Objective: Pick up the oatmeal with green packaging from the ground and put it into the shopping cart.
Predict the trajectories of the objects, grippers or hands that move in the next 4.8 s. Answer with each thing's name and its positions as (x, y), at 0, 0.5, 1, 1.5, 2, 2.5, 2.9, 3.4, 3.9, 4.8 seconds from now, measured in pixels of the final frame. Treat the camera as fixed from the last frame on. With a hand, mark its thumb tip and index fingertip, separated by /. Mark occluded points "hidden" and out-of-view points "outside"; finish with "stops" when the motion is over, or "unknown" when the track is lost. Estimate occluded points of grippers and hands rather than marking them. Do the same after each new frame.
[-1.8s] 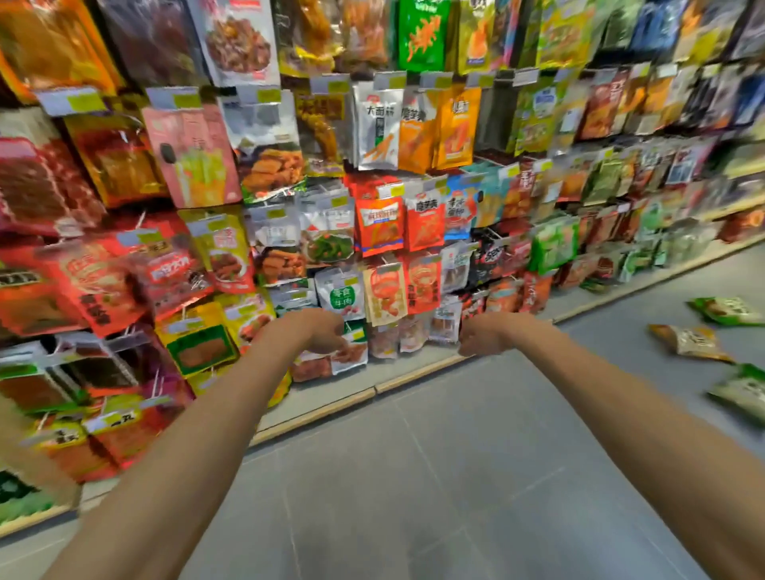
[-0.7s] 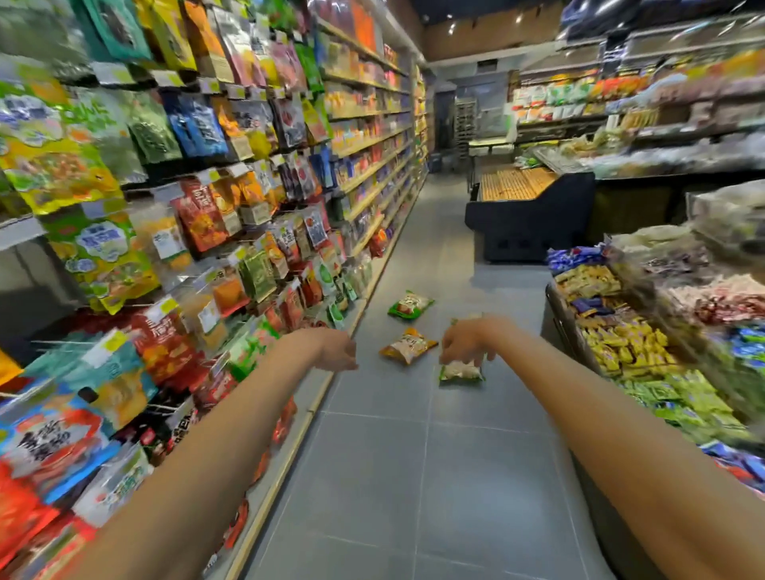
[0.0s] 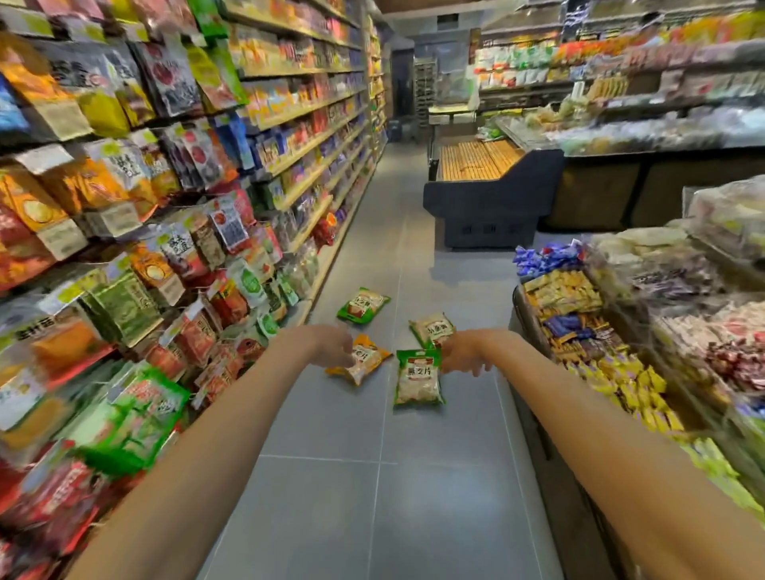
green oatmeal bag: (418, 378) (418, 378) (418, 378) (418, 378) (418, 378) (419, 378) (420, 381) (420, 375) (401, 314) (351, 272)
left hand: (356, 357)/(346, 354) (374, 292)/(367, 294) (392, 265)/(386, 269) (400, 277)/(396, 282) (404, 321)/(401, 326) (406, 368)/(403, 367) (413, 372)/(405, 366) (411, 367)/(404, 361) (393, 305)/(383, 300) (368, 268)/(346, 271)
right hand: (440, 371)/(451, 366) (430, 301)/(439, 301) (436, 276)/(442, 281) (444, 274)/(445, 278) (430, 324)/(434, 328) (423, 372)/(433, 363) (421, 377)/(432, 366) (420, 372)/(427, 363) (407, 306)/(411, 299) (372, 247)/(357, 241)

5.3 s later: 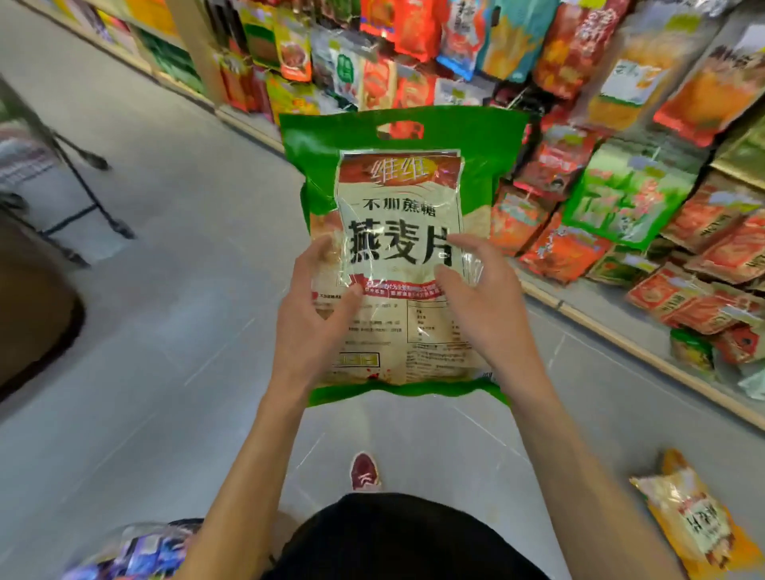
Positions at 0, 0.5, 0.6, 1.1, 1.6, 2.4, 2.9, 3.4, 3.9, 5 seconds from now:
green oatmeal bag: (402, 254) (188, 235) (167, 216) (56, 150) (6, 101) outside outside outside (20, 146) (26, 152)
left hand: (361, 281)/(332, 238) (130, 261)/(96, 239) (112, 239)/(79, 218) outside outside outside outside outside outside outside
right hand: (439, 263)/(447, 230) (188, 216)/(186, 199) (165, 194)/(163, 181) (49, 112)/(50, 113) outside outside outside outside outside/(0, 102) outside/(9, 68)

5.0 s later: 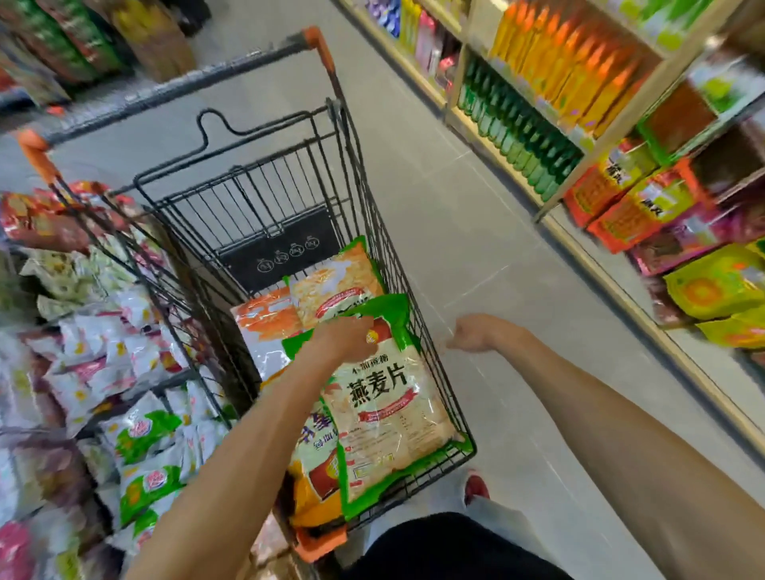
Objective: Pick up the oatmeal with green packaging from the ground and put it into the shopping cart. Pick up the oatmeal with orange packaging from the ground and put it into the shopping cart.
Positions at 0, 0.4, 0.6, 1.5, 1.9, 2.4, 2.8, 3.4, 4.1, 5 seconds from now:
left hand: (377, 342)/(370, 321) (531, 304)/(523, 271) (702, 345)/(690, 301) unknown
right hand: (444, 341)/(463, 343) (619, 339)/(626, 334) outside unknown

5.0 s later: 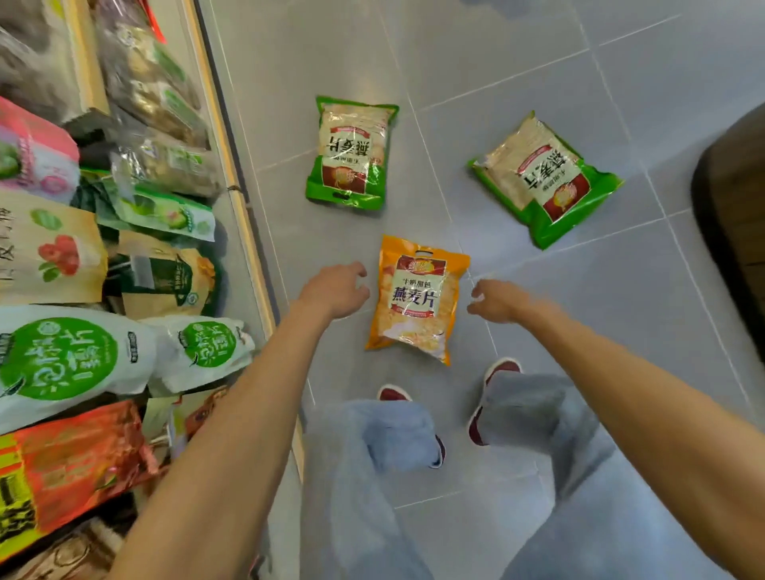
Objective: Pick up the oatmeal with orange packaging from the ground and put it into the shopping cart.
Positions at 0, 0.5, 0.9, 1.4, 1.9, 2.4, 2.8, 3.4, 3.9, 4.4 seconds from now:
orange oatmeal bag: (417, 298) (416, 301) (416, 299) (407, 277) (345, 256) hidden hidden hidden hidden hidden
left hand: (365, 288)/(362, 273) (400, 302)/(389, 283) (407, 298)/(390, 276) (397, 275)/(374, 252) (310, 276)/(239, 228) unknown
right hand: (469, 304)/(475, 293) (429, 306)/(450, 287) (423, 302)/(449, 283) (419, 275)/(445, 251) (381, 221)/(419, 146) unknown

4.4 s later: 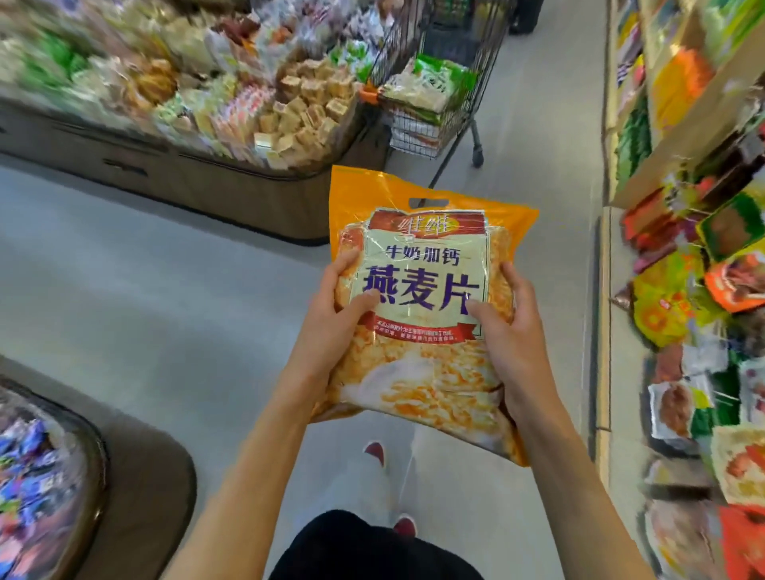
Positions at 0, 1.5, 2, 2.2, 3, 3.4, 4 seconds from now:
orange oatmeal bag: (423, 306) (416, 24) (427, 3) (428, 6) (423, 46) (422, 52) (424, 43)
left hand: (375, 286)/(358, 251) (396, 23)/(390, 10) (412, 5)/outside (414, 8)/(412, 2) (416, 48)/(411, 45) (415, 55)/(408, 54) (420, 41)/(421, 48)
right hand: (475, 295)/(505, 261) (434, 21)/(447, 14) (441, 7)/(456, 2) (441, 11)/(454, 8) (428, 53)/(445, 51) (427, 58)/(444, 50) (447, 45)/(452, 55)

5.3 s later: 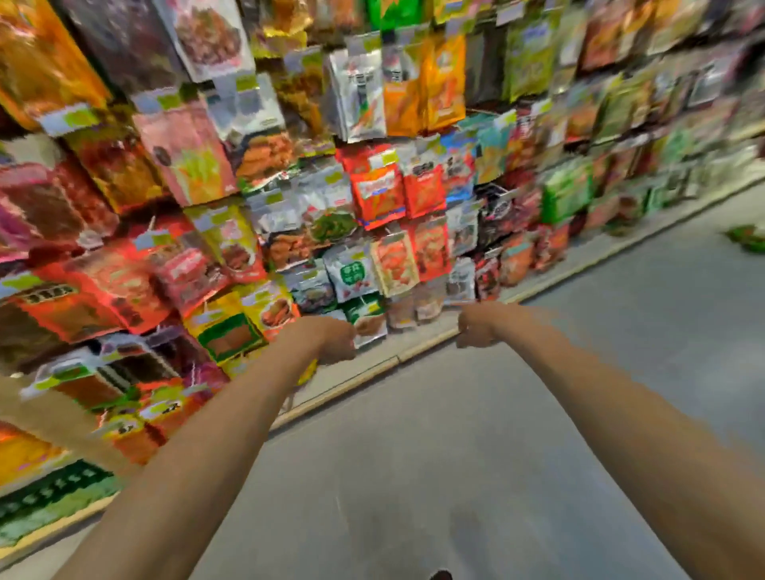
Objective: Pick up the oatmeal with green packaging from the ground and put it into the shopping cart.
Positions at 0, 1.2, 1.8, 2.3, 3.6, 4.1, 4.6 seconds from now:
left hand: (355, 349)/(352, 338) (740, 171)/(726, 172) outside outside outside outside outside
right hand: (456, 339)/(468, 332) outside outside outside outside outside outside

